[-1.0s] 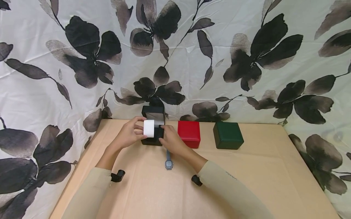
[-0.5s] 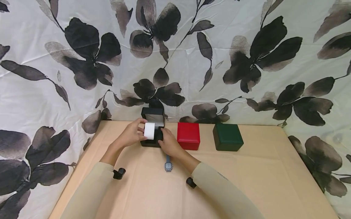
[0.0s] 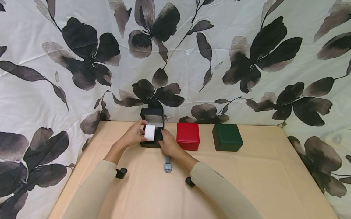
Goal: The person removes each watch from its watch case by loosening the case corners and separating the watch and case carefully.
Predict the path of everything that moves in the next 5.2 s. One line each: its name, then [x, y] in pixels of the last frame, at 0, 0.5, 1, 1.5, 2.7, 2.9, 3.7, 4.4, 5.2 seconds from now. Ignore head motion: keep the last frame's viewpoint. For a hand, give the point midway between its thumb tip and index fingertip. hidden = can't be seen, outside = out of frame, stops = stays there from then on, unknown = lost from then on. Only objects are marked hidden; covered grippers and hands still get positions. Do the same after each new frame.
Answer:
left hand: [151, 132] [153, 132] [153, 134] [154, 135] [155, 136] [155, 135] [153, 133] [163, 137] [179, 141]

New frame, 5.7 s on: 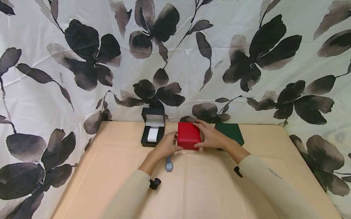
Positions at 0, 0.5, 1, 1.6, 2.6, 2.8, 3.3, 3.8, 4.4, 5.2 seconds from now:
right hand: [198, 135] [197, 136] [197, 136] [197, 136] [197, 133] [197, 134] [198, 131] [198, 126] [198, 119] [198, 115]

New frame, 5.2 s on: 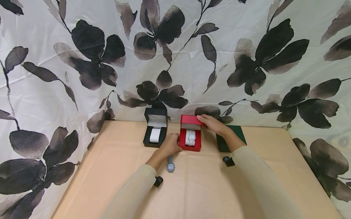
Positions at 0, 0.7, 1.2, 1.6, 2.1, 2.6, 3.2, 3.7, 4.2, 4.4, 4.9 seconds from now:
left hand: [185, 145] [185, 147] [185, 147] [185, 146] [185, 146] [185, 146] [186, 146] [183, 139] [186, 135] [186, 134] [192, 135]
right hand: [201, 118] [203, 124] [203, 122] [203, 118] [203, 115] [203, 116] [204, 118] [206, 123] [204, 131] [204, 133] [203, 137]

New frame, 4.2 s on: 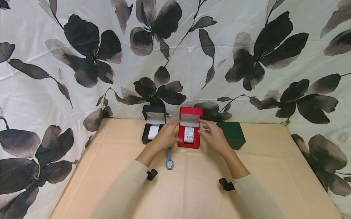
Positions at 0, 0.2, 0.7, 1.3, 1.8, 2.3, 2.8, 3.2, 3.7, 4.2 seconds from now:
left hand: [185, 131] [186, 130] [191, 130] [192, 133] stops
right hand: [203, 126] [203, 128] [202, 132] [202, 134] stops

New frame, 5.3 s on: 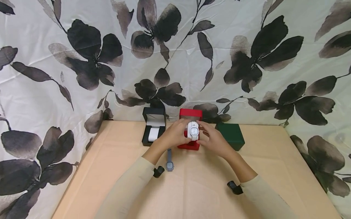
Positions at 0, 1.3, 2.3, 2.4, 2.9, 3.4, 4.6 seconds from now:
right hand: [201, 132] [201, 133] [196, 133] [196, 133] [195, 133] [196, 135] [196, 137]

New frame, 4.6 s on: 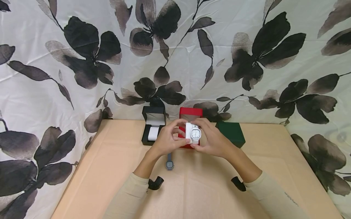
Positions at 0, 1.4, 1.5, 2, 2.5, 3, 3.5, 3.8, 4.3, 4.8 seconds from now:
white watch cushion: [189, 133] [188, 133] [188, 133] [189, 134] [189, 137] [189, 135] [189, 135] [189, 133] [187, 133] [182, 130]
left hand: [193, 132] [192, 132] [192, 132] [193, 133] [193, 135] [193, 134] [190, 133] [190, 132] [188, 131] [182, 128]

